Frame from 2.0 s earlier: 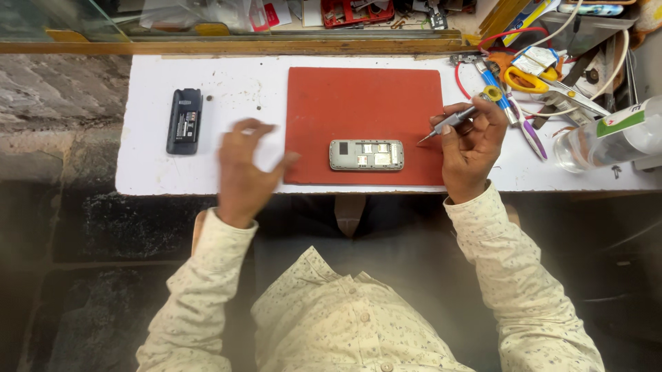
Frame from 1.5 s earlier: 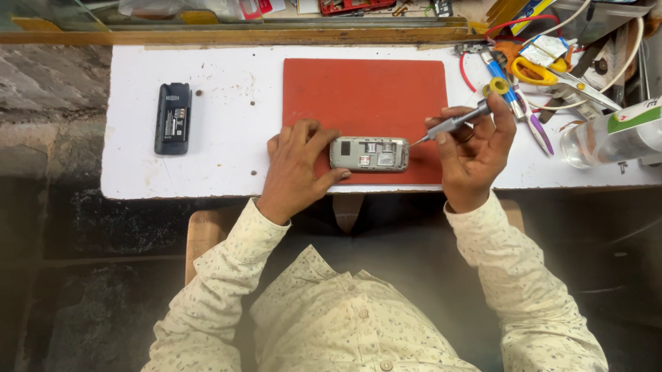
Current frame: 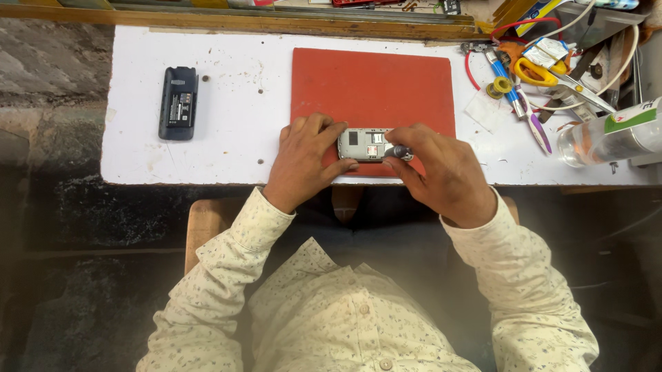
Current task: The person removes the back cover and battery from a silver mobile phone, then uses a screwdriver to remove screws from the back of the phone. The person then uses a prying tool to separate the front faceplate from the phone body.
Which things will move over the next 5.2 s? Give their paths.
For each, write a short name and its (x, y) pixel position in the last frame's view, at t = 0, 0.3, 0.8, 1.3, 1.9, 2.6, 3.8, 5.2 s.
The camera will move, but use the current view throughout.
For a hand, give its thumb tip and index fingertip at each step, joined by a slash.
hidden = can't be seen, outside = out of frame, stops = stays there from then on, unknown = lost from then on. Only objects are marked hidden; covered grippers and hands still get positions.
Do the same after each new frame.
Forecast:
silver mobile phone: (372, 145) (372, 144) (373, 146) (374, 146) (375, 148) (373, 148) (356, 151) (361, 155)
gray precision screwdriver: (399, 152) (402, 151) (400, 155) (398, 160) (418, 145) (419, 140) (350, 122) (343, 117)
left hand: (355, 169)/(344, 126) (354, 169)/(343, 125) (355, 170)/(344, 125) (356, 171)/(346, 128) (355, 172)/(348, 131) (354, 172)/(344, 130) (351, 172)/(339, 132) (347, 176)/(332, 139)
right hand: (388, 162)/(395, 136) (384, 154)/(403, 146) (402, 163)/(394, 158) (396, 168)/(395, 157) (411, 148)/(419, 136) (405, 144)/(418, 127) (347, 129)/(340, 111) (326, 127)/(327, 105)

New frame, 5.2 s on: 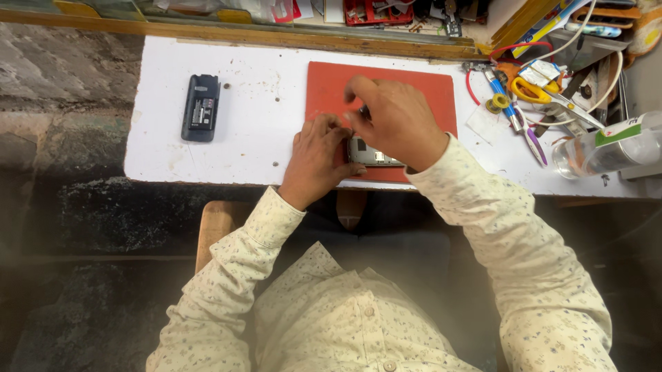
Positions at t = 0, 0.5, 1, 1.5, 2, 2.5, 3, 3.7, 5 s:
silver mobile phone: (374, 154) (371, 156) (363, 153) (374, 156) (361, 156) (369, 155) (357, 151) (374, 151) (380, 154)
gray precision screwdriver: (363, 113) (362, 119) (361, 121) (366, 117) (359, 126) (367, 120) (357, 132) (373, 126) (377, 150)
right hand: (347, 122)/(349, 101) (348, 125)/(361, 104) (354, 130)/(353, 108) (353, 127)/(356, 107) (354, 137)/(354, 115) (354, 128)/(361, 109) (358, 134)/(352, 116) (375, 134)/(367, 114) (379, 160)/(374, 140)

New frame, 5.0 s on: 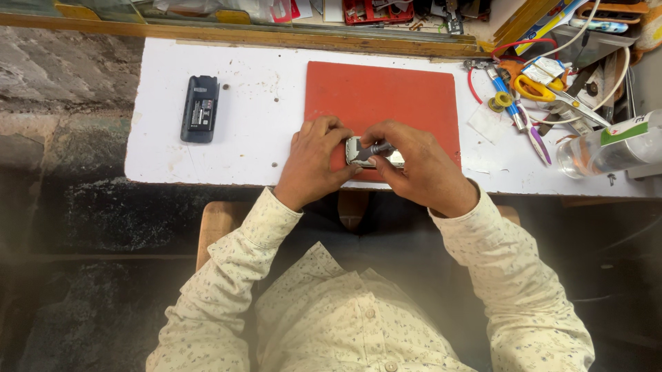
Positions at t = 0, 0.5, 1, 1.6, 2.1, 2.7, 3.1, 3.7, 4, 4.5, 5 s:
silver mobile phone: (376, 154) (353, 159) (364, 154) (365, 153) (370, 157) (378, 157) (381, 156) (381, 156) (381, 156) (385, 152) (378, 155)
gray precision screwdriver: (372, 151) (351, 153) (357, 151) (359, 150) (364, 153) (376, 139) (392, 131) (456, 138) (489, 145) (474, 159) (384, 150)
left hand: (356, 172)/(351, 137) (358, 172)/(353, 133) (356, 173)/(351, 136) (359, 175)/(352, 136) (357, 176)/(350, 135) (352, 157)/(344, 141) (320, 121)/(315, 118) (242, 75)/(246, 69) (337, 134)/(326, 115) (368, 177)/(352, 137) (362, 175)/(354, 138)
right hand: (375, 161)/(369, 141) (344, 148)/(346, 135) (347, 164)/(351, 136) (349, 155)/(356, 133) (363, 160)/(357, 143) (377, 150)/(376, 129) (386, 140)/(395, 122) (447, 146)/(467, 126) (480, 149)/(511, 134) (465, 163)/(495, 151) (379, 155)/(386, 139)

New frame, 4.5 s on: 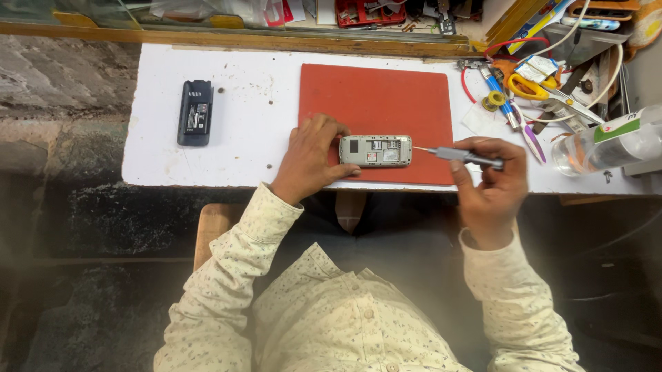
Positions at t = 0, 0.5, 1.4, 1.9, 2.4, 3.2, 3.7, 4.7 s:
silver mobile phone: (375, 151) (369, 154) (361, 155) (356, 154) (358, 153) (360, 154) (366, 153) (372, 150)
gray precision screwdriver: (461, 156) (371, 148) (349, 148) (348, 143) (359, 133) (354, 142) (363, 146) (380, 139)
left hand: (359, 176)/(344, 137) (354, 174)/(344, 137) (352, 174)/(344, 139) (351, 172)/(343, 138) (352, 174)/(344, 139) (352, 173)/(344, 138) (353, 174)/(344, 138) (341, 140)/(336, 137)
right hand: (452, 160)/(481, 148) (367, 154)/(372, 137) (358, 153)/(354, 147) (348, 147)/(347, 137) (345, 138)/(354, 117) (354, 146)/(358, 129) (362, 151)/(363, 143) (373, 150)/(391, 131)

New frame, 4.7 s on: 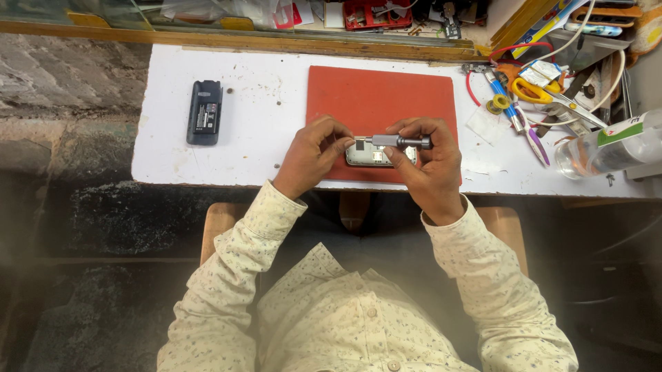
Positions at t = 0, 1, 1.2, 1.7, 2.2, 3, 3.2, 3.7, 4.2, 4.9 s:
gray precision screwdriver: (394, 141) (490, 153) (493, 154) (461, 169) (457, 170) (455, 170) (454, 169) (453, 163) (444, 167) (445, 167)
left hand: (353, 141)/(347, 138) (261, 82)/(259, 80) (358, 146)/(339, 115) (368, 168)/(361, 130) stops
right hand: (386, 151)/(406, 132) (480, 157)/(512, 148) (483, 158)/(516, 147) (456, 172)/(474, 158) (452, 173)/(465, 161) (450, 175)/(462, 162) (445, 172)/(461, 160) (445, 166)/(459, 155) (443, 172)/(449, 163) (444, 172)/(450, 161)

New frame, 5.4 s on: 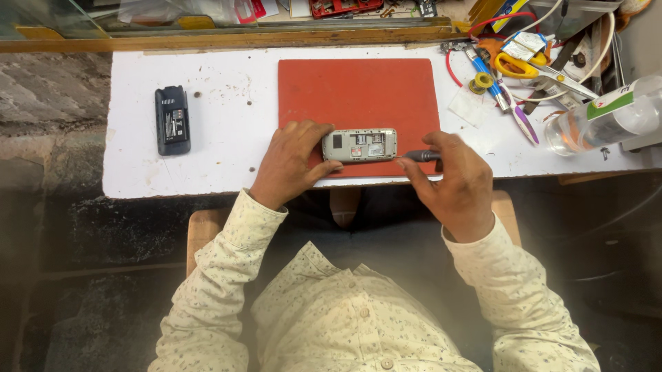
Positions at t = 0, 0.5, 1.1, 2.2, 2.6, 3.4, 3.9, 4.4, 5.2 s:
gray precision screwdriver: (421, 156) (412, 161) (422, 157) (435, 154) (426, 161) (439, 161) (456, 155) (472, 149) (433, 145)
left hand: (340, 167)/(329, 128) (339, 169)/(330, 128) (340, 168)/(330, 128) (341, 167)/(328, 127) (351, 172)/(346, 145) (238, 105)/(232, 106) (190, 75)/(194, 74) (338, 164)/(315, 122) unknown
right hand: (408, 156)/(425, 140) (411, 169)/(415, 155) (408, 158)/(422, 146) (427, 158)/(447, 148) (420, 171)/(449, 156) (432, 170)/(465, 157) (447, 161)/(485, 151) (462, 155)/(502, 148) (429, 147)/(443, 139)

